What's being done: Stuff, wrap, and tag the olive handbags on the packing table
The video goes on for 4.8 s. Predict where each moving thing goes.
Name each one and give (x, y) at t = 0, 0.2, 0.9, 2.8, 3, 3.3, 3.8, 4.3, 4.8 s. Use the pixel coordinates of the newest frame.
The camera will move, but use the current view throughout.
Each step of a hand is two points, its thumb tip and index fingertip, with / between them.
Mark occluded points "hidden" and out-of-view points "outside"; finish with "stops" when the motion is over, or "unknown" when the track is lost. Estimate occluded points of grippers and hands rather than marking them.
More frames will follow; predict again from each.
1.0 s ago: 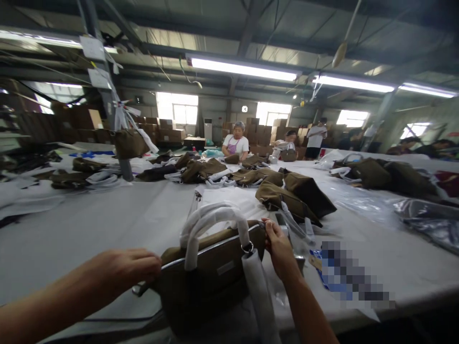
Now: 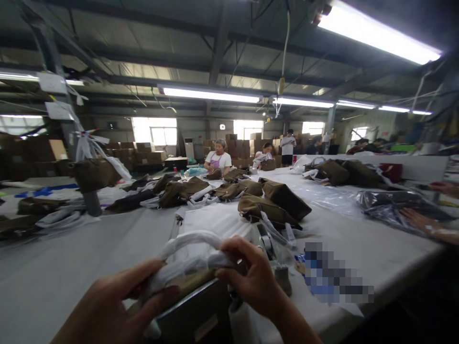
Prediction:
olive handbag with wrapped handles: (197, 311) (202, 309) (214, 308) (166, 285) (181, 288) (202, 292) (203, 301) (189, 317) (173, 323)
white serrated plastic tie: hidden hidden hidden (229, 307) (228, 295) (227, 286) (215, 276) (210, 277) (204, 244)
left hand: (169, 294)/(169, 280) (170, 289)/(173, 245) (204, 303)/(200, 307) (177, 230)/(174, 228) unknown
right hand: (214, 272)/(219, 254) (221, 265)/(216, 257) (225, 260)/(214, 249) (227, 288)/(221, 292) (235, 297)/(226, 301) (247, 267)/(214, 280) (221, 276)/(214, 292) (212, 260)/(208, 269) (221, 256)/(220, 245)

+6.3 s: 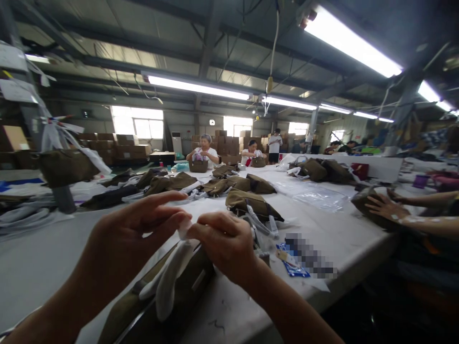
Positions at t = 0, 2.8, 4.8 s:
olive handbag with wrapped handles: (169, 296) (163, 263) (177, 271)
white serrated plastic tie: (186, 229) (208, 239) (208, 239)
brown paper hang tag: (283, 255) hidden (253, 284)
right hand: (196, 233)/(187, 235) (277, 253)/(280, 250) (244, 256)/(243, 260)

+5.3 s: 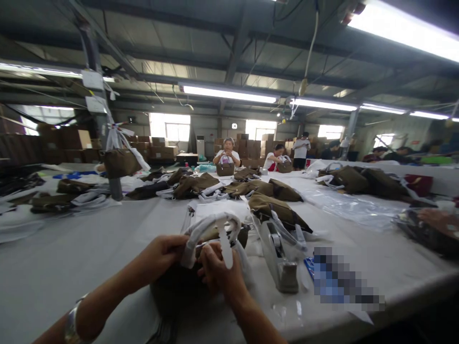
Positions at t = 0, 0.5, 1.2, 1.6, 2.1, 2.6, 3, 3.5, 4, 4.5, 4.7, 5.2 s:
olive handbag with wrapped handles: (194, 277) (189, 290) (187, 310) (197, 296) stops
brown paper hang tag: (209, 263) hidden hidden (213, 274) (215, 276) (215, 275) (213, 275) (213, 273) (213, 272) (212, 273) stops
right hand: (203, 244)/(201, 253) (214, 259)/(213, 254) (211, 288)/(205, 272) (210, 288)/(206, 279) (214, 282)/(211, 281) (220, 274)/(217, 278) (215, 279)/(214, 276) (212, 280)/(214, 279) (211, 279)/(214, 279) (211, 281)/(214, 280) (210, 282)/(213, 281) (210, 280)/(209, 278)

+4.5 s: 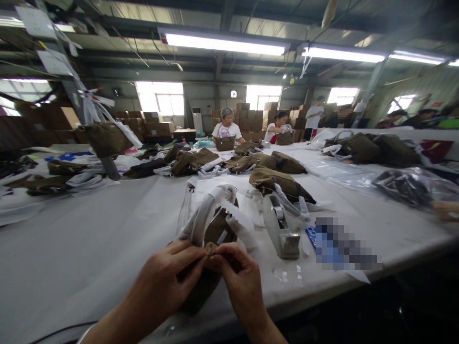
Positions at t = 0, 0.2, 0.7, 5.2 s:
olive handbag with wrapped handles: (204, 263) (204, 263) (203, 262) (336, 185)
left hand: (203, 257)/(212, 257) (202, 258)/(211, 258) (202, 255)/(211, 256) (186, 201)/(192, 208)
right hand: (210, 259)/(213, 257) (209, 260)/(213, 259) (209, 257)/(207, 257) (217, 173)/(219, 170)

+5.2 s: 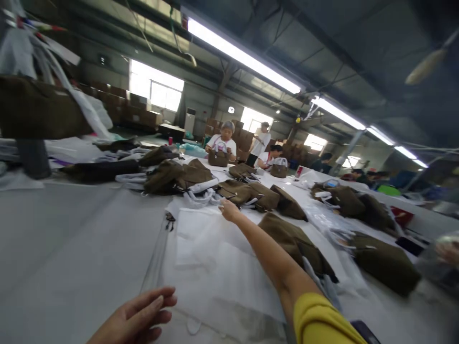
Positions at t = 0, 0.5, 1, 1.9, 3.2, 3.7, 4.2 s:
olive handbag with wrapped handles: (237, 193) (238, 192) (248, 189) hidden hidden hidden outside
right hand: (215, 208)/(217, 203) (217, 189)/(221, 190) (270, 117)/(264, 133) unknown

